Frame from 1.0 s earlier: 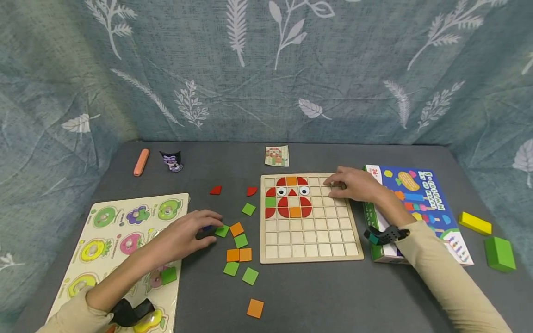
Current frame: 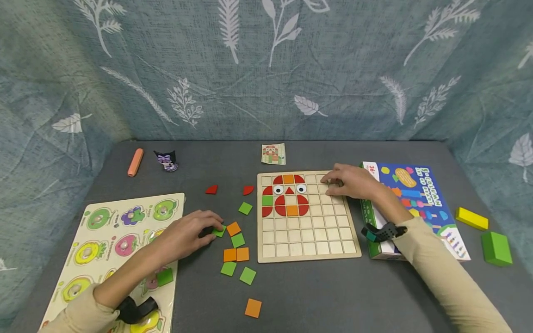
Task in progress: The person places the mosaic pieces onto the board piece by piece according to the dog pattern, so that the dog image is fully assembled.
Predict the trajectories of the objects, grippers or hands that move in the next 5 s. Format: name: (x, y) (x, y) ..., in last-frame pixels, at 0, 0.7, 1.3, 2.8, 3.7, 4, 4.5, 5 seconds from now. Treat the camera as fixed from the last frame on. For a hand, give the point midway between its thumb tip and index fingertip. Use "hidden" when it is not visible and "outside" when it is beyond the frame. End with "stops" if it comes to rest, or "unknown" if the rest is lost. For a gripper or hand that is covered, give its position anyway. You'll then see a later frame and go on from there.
light green square tile: (219, 230) (235, 220) (290, 225) (294, 223) stops
left hand: (211, 232) (227, 225) (280, 227) (279, 228) (223, 272) (219, 272) (217, 271) (217, 279)

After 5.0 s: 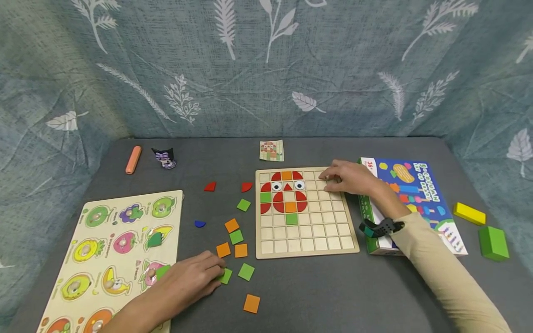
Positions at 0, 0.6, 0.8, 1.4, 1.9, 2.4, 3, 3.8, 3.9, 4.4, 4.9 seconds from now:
light green square tile: (225, 276) (270, 243) (287, 238) (294, 232) stops
light green square tile: (246, 272) (246, 272) (246, 272) (246, 272) (246, 272) (246, 272) (246, 272) (247, 273) (247, 274) (284, 247) (296, 245)
left hand: (216, 276) (261, 243) (277, 238) (284, 234) (283, 235) (240, 259) (236, 272) (235, 275) (234, 274) (270, 250) (283, 248)

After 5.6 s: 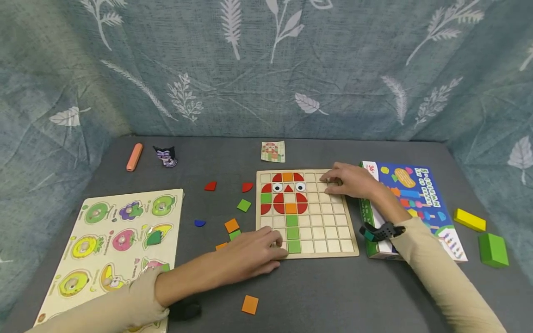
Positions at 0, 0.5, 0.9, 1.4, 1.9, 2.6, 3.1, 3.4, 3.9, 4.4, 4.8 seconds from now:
orange square tile: (221, 247) (221, 247) (221, 247) (223, 250) (223, 247) (304, 222) stops
left hand: (271, 258) (170, 252) (185, 251) (212, 256) (214, 253) (290, 226) (293, 223) (294, 224) (279, 258) (225, 231) (226, 227)

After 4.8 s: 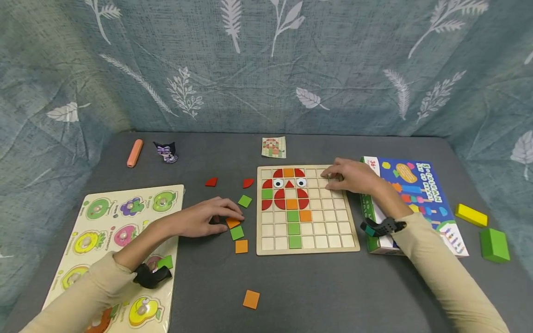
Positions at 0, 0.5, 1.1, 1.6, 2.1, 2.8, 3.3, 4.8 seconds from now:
orange square tile: (233, 222) (233, 222) (279, 225) (306, 228) stops
orange square tile: (251, 299) (251, 299) (251, 299) (251, 299) (251, 299) (251, 299) (251, 299) (317, 218)
left hand: (227, 224) (228, 224) (272, 226) (299, 229) (299, 229) (284, 241) (240, 293) (303, 222)

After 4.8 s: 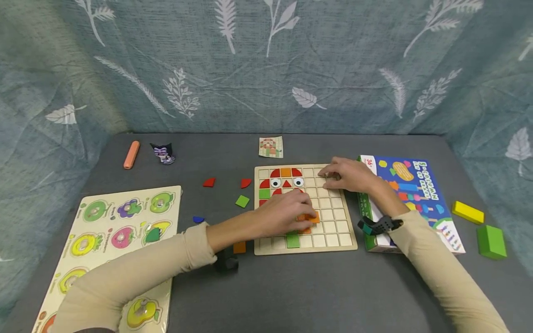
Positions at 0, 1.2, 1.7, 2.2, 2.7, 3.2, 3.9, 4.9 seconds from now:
orange square tile: (239, 247) (239, 247) (239, 247) (240, 246) (237, 250) (281, 234) (319, 228) (317, 228)
left hand: (300, 222) (245, 235) (228, 254) (230, 250) (228, 256) (271, 235) (305, 228) (210, 232)

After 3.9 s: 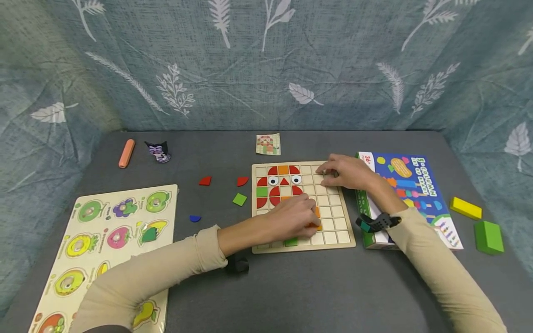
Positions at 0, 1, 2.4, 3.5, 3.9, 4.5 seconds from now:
dark green quarter-circle tile: (149, 235) (149, 235) (148, 237) (238, 225) (300, 226) (325, 212)
left hand: (303, 226) (207, 232) (149, 236) (236, 225) (294, 227) (316, 214)

